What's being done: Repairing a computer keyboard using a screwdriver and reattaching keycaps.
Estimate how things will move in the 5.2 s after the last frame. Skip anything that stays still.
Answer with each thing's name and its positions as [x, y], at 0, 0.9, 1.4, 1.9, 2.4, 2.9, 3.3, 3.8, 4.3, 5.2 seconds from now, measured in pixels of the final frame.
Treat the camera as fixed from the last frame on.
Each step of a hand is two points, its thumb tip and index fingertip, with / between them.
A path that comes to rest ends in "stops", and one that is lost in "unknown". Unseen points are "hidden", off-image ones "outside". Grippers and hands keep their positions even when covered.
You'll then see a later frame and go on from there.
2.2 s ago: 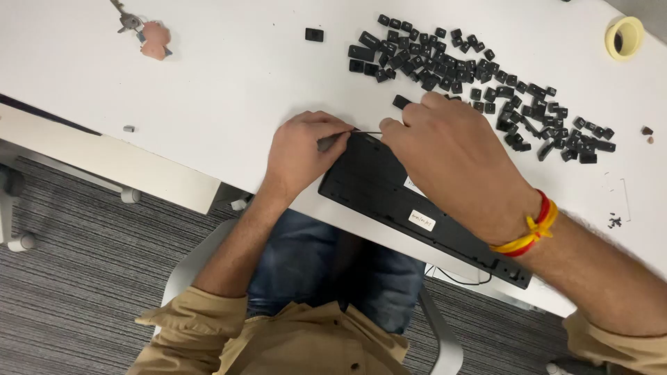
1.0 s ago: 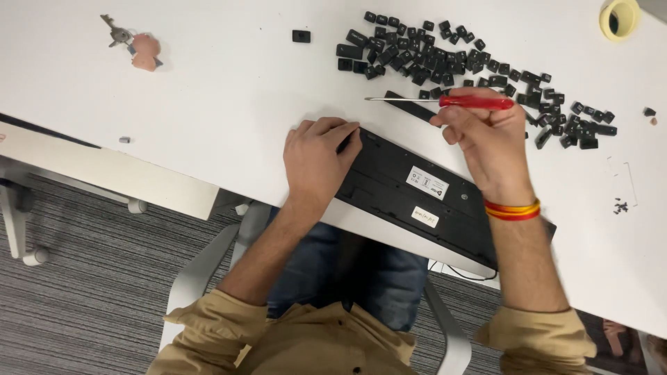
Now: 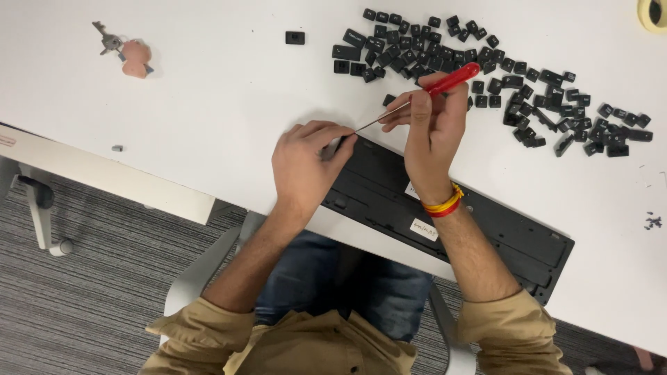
red-handled screwdriver: [422, 95] [415, 102] [413, 103] [386, 129] [363, 121] [366, 143] [407, 143] [409, 143] [403, 146] [362, 141]
right hand: [422, 94]/[422, 82] [414, 102]/[418, 89] [409, 104]/[411, 92] [374, 127]/[390, 117] [362, 131]/[356, 84] [354, 152]/[365, 131] [433, 161]/[410, 137] [416, 158]/[407, 139] [412, 161]/[404, 141] [397, 149]/[394, 149]

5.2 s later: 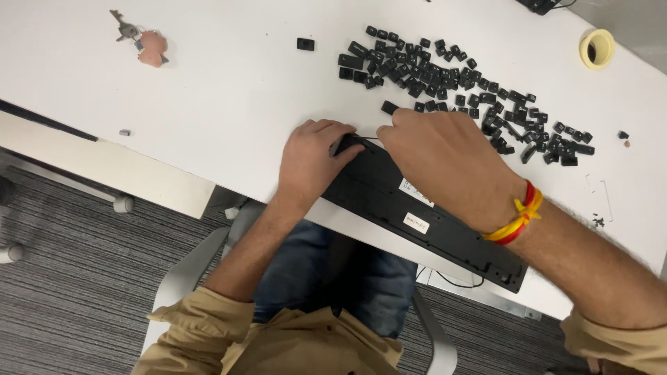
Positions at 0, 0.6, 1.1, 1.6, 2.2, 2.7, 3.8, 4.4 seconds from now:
red-handled screwdriver: [373, 139] [387, 140] [363, 133] [463, 101] [389, 140] [392, 136] [458, 104] [420, 76]
left hand: [357, 148]/[350, 130] [355, 140]/[354, 129] [353, 138]/[352, 127] [351, 145]/[351, 119] [346, 144]/[352, 133] [342, 143]/[349, 132] [349, 135]/[349, 130] [339, 123]/[351, 102]
right hand: [405, 147]/[402, 147] [398, 136]/[403, 123] [377, 135]/[407, 137] [462, 110]/[461, 104] [372, 139]/[375, 129] [373, 137]/[373, 128] [444, 99]/[439, 89] [411, 92]/[395, 80]

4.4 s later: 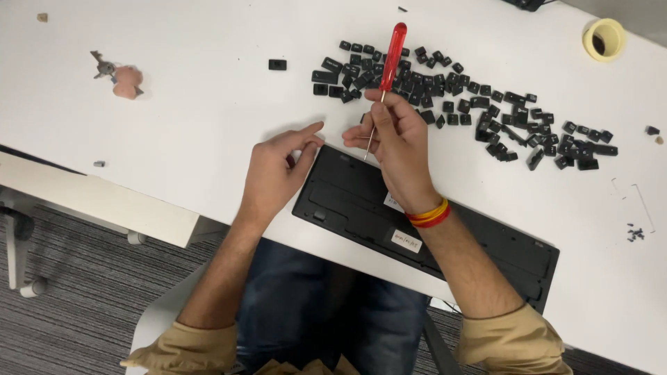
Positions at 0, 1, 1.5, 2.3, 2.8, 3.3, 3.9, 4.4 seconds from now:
red-handled screwdriver: [385, 91] [375, 90] [370, 90] [369, 91] [368, 92] [360, 107] [341, 113] [337, 109]
left hand: [314, 145]/[322, 124] [391, 103]/[382, 78] [387, 102]/[376, 79] [386, 102]/[375, 78] [385, 104]/[374, 80] [377, 115]/[376, 88] [377, 119]/[367, 81] [362, 112]/[370, 72]
right hand: [377, 106]/[363, 98] [354, 121]/[348, 97] [350, 122]/[345, 98] [349, 122]/[344, 113] [345, 124]/[341, 113] [347, 127]/[349, 120] [337, 136]/[348, 131] [338, 136]/[341, 123]

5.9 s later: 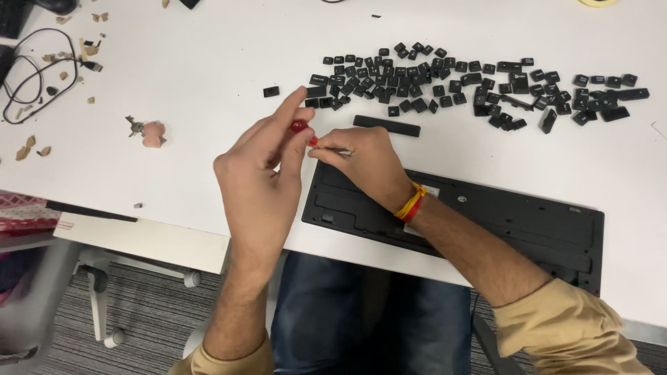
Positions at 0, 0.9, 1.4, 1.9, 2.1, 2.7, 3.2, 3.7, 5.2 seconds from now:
red-handled screwdriver: [310, 138] [312, 132] [318, 128] [316, 121] [318, 120] [319, 138] [322, 135] [329, 135] outside
black keyboard with keycaps removed: [450, 222] [450, 222] [450, 222] [450, 222] [450, 222] [450, 222] [450, 222] [450, 222] [453, 196]
left hand: [311, 130]/[301, 91] [321, 126]/[309, 95] [332, 130]/[321, 105] [330, 121]/[320, 98] [339, 117]/[321, 97] [330, 118]/[317, 102] [314, 115]/[315, 80] [307, 116]/[278, 71] [333, 200]/[309, 160]
right hand: [311, 157]/[315, 149] [317, 158]/[321, 150] [322, 152]/[325, 144] [319, 155]/[322, 148] [320, 153]/[325, 148] [322, 157]/[325, 150] [322, 156]/[326, 150] [325, 158]/[328, 150] [623, 230]/outside

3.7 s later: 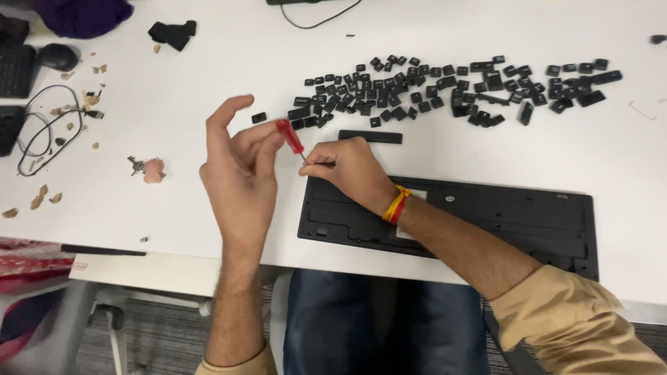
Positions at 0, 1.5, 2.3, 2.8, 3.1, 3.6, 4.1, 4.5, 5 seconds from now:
red-handled screwdriver: [299, 150] outside stops
black keyboard with keycaps removed: [445, 221] [429, 212] [422, 208] [421, 205] [415, 220] [405, 184] stops
small black keycap: [553, 70] [553, 70] [553, 70] [553, 70] [553, 70] [553, 70] [553, 70] [553, 70] [593, 22]
left hand: [277, 135]/[245, 97] [314, 211]/[286, 175] [350, 227]/[306, 173] [355, 226]/[317, 176] [356, 250]/[320, 196] [356, 231]/[323, 178] [347, 215]/[315, 169] [348, 215]/[317, 166] [353, 212]/[320, 169]
right hand: [303, 173]/[306, 165] [588, 210]/[632, 184] [548, 222]/[597, 168] [541, 219]/[585, 166] [543, 253]/[588, 201] [556, 236]/[600, 189] outside [625, 42]/[624, 32] [600, 38]/[592, 29]

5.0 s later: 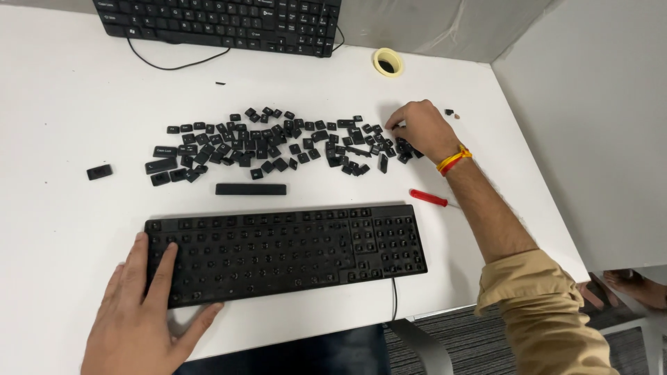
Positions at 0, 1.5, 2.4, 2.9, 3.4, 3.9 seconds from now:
black keyboard with keycaps removed: [287, 253] [287, 253] [274, 268] [279, 265] stops
small black keycap: [394, 127] hidden [377, 226] stops
left hand: [214, 299]/[163, 252] [212, 305]/[157, 251] [303, 300]/[267, 233] [304, 295]/[265, 230] [306, 297]/[265, 232] [297, 301]/[256, 237]
right hand: [394, 134]/[389, 127] [371, 223]/[377, 218] [370, 290]/[406, 232] [391, 299]/[409, 246] [423, 143]/[423, 138] [317, 271]/[314, 227]

